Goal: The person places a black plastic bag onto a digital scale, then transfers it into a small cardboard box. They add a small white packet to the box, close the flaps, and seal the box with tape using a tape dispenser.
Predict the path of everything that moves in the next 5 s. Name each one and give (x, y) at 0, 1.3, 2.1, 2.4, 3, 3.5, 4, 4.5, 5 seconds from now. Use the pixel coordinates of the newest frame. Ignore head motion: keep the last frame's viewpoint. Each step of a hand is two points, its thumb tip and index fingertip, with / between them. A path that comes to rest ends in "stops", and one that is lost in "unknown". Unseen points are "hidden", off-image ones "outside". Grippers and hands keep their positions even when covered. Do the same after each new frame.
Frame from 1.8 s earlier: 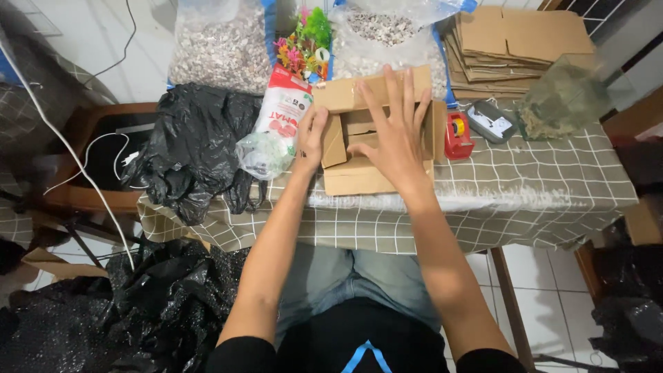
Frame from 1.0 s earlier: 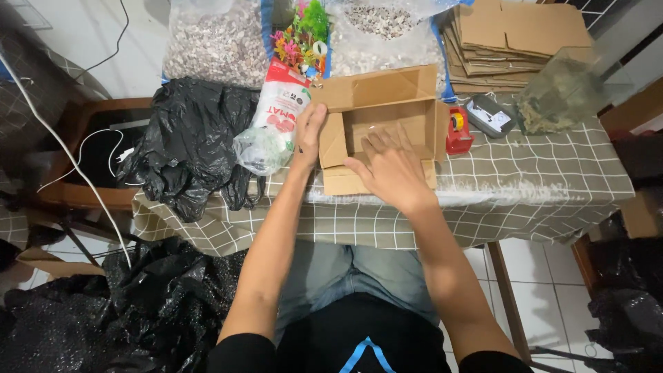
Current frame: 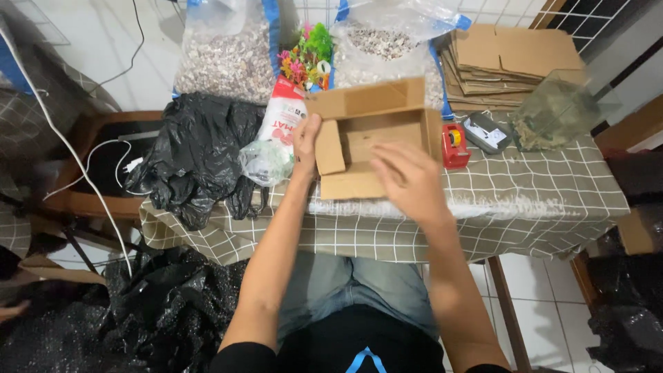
small cardboard box: (375, 139) (334, 91) (354, 106) (375, 129) (384, 141) (398, 148) stops
small black plastic bundle: hidden (373, 143) (466, 108) (397, 125) (379, 152) (374, 151) (381, 149) stops
left hand: (317, 119)/(324, 123) (273, 108)/(285, 107) (292, 108)/(297, 103) (319, 117)/(329, 107) (326, 116)/(336, 124) (376, 143)/(372, 134) (334, 136)/(326, 103) (378, 152)/(391, 137) (367, 163)/(372, 135)
right hand: (372, 161)/(371, 152) (370, 144)/(383, 128) (454, 111)/(478, 103) (385, 139)/(399, 113) (374, 159)/(373, 147) (377, 157)/(386, 128) (379, 150)/(389, 124) (377, 154)/(389, 129) (381, 161)/(387, 139)

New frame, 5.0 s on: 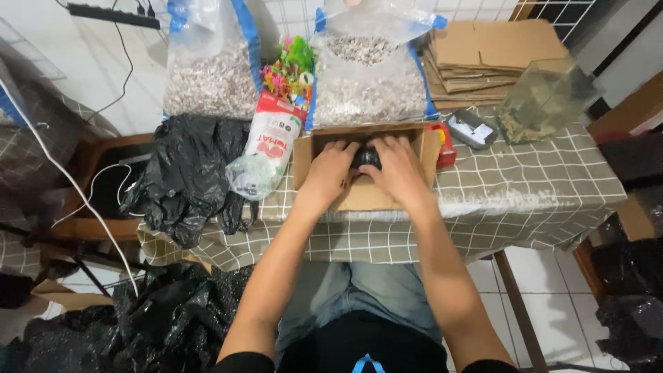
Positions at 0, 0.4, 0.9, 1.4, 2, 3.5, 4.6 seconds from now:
left hand: (354, 172)/(356, 144) (358, 175)/(353, 146) (352, 171)/(354, 142) (352, 169)/(351, 149) (358, 169)/(354, 145) (444, 218)/(453, 208) (468, 182)/(477, 147)
right hand: (366, 169)/(371, 147) (367, 164)/(366, 149) (369, 149)/(370, 151) (366, 167)/(369, 153) (369, 161)/(373, 150) (466, 136)/(465, 135) (476, 137)/(472, 136)

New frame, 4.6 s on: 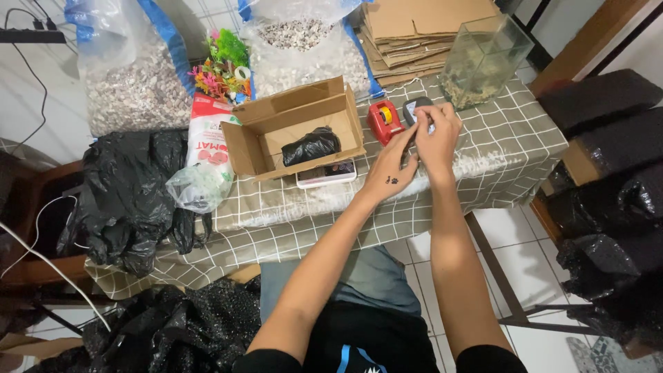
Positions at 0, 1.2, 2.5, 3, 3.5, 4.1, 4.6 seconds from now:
small cardboard box: (296, 131) (296, 131) (296, 131) (296, 131) (296, 131) (290, 148) (303, 154)
small white packet: (425, 120) hidden (378, 145) (291, 176) (298, 181) (310, 165) (308, 162)
left hand: (416, 160)/(420, 123) (413, 161)/(414, 125) (356, 170)/(356, 157) (291, 176)/(278, 156) (291, 178)/(287, 161) (301, 177)/(295, 162) (318, 192)/(309, 171)
right hand: (419, 112)/(415, 112) (412, 113)/(413, 118) (393, 130)/(404, 117) (301, 168)/(296, 155) (310, 176)/(306, 168) (323, 157)/(321, 151) (316, 159)/(314, 153)

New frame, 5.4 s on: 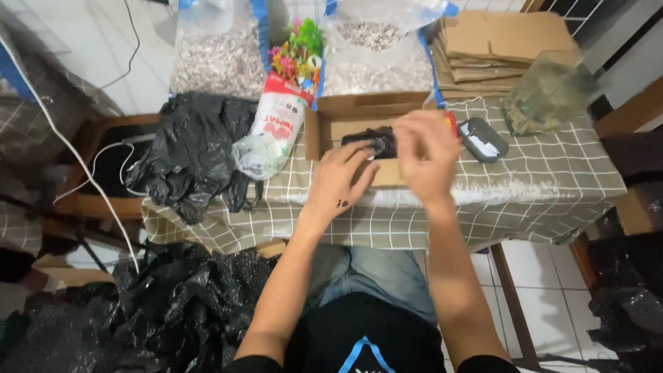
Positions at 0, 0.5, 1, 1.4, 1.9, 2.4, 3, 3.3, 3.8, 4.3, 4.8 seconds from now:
small cardboard box: (369, 138) (370, 125) (368, 121) (368, 124) (370, 125) (368, 126) (364, 125) stops
left hand: (375, 167)/(374, 154) (308, 168)/(300, 122) (331, 152)/(328, 122) (326, 143)/(330, 132) (345, 135)/(357, 90) (377, 141)/(367, 117) (370, 151)/(364, 123) (377, 152)/(376, 130) (451, 156)/(463, 121) (445, 145)/(453, 110) (444, 148)/(451, 116)
right hand: (397, 125)/(394, 125) (445, 134)/(432, 115) (427, 164)/(403, 117) (413, 130)/(407, 116) (412, 132)/(403, 124) (415, 128)/(418, 112) (403, 132)/(407, 107) (439, 130)/(445, 114) (464, 134)/(462, 127) (446, 124)/(445, 131) (456, 133)/(453, 141)

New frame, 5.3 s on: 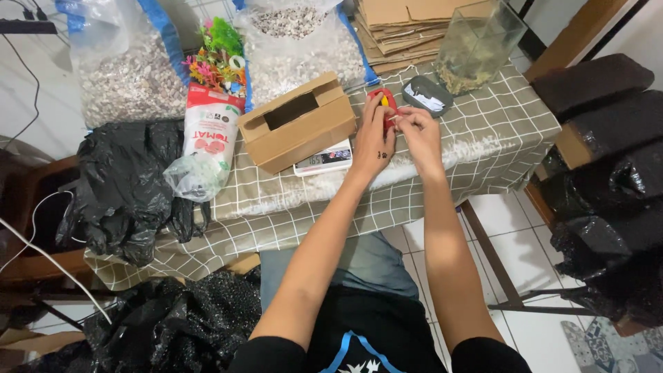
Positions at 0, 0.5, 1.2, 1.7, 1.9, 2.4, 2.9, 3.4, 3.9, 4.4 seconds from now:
strip of clear tape: hidden hidden hidden hidden hidden (397, 118) (340, 160) (294, 173) (295, 169) (301, 171)
left hand: (392, 130)/(393, 115) (392, 128)/(393, 116) (393, 128)/(394, 117) (392, 128)/(391, 116) (393, 127)/(392, 118) (393, 125)/(395, 111) (331, 173)/(331, 160) (294, 174)/(281, 159) (288, 169)/(275, 157) (298, 177)/(281, 156)
right hand: (397, 122)/(396, 129) (396, 127)/(397, 129) (396, 125)/(402, 131) (397, 121)/(399, 129) (394, 125)/(400, 131) (399, 126)/(403, 131) (351, 157)/(349, 153) (302, 177)/(295, 171) (304, 173)/(297, 160) (306, 167)/(303, 171)

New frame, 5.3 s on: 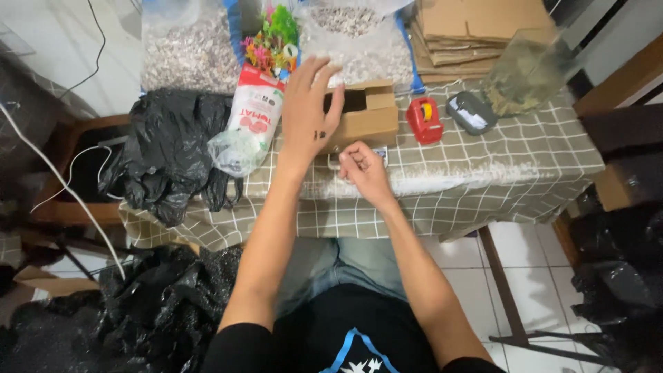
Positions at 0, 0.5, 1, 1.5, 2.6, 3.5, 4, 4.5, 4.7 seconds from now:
small cardboard box: (347, 116) (348, 116) (349, 121) stops
strip of clear tape: (343, 157) (343, 158) (355, 131) (356, 129) (361, 127) (360, 129) (360, 133) (353, 132) (354, 132)
left hand: (340, 86)/(337, 68) (360, 109)/(350, 86) (349, 109)/(353, 92) (331, 122)/(345, 114) (349, 117)/(346, 105) (352, 118)/(350, 111) (351, 117)/(350, 112) (352, 117)/(349, 115) (346, 119)/(347, 113)
right hand: (343, 158)/(343, 160) (340, 160)/(340, 162) (352, 128)/(352, 130) (351, 130)/(353, 133) (359, 132)/(366, 127) (360, 136)/(365, 141) (364, 137)/(362, 144) (358, 144)/(354, 135) (356, 149)/(362, 135)

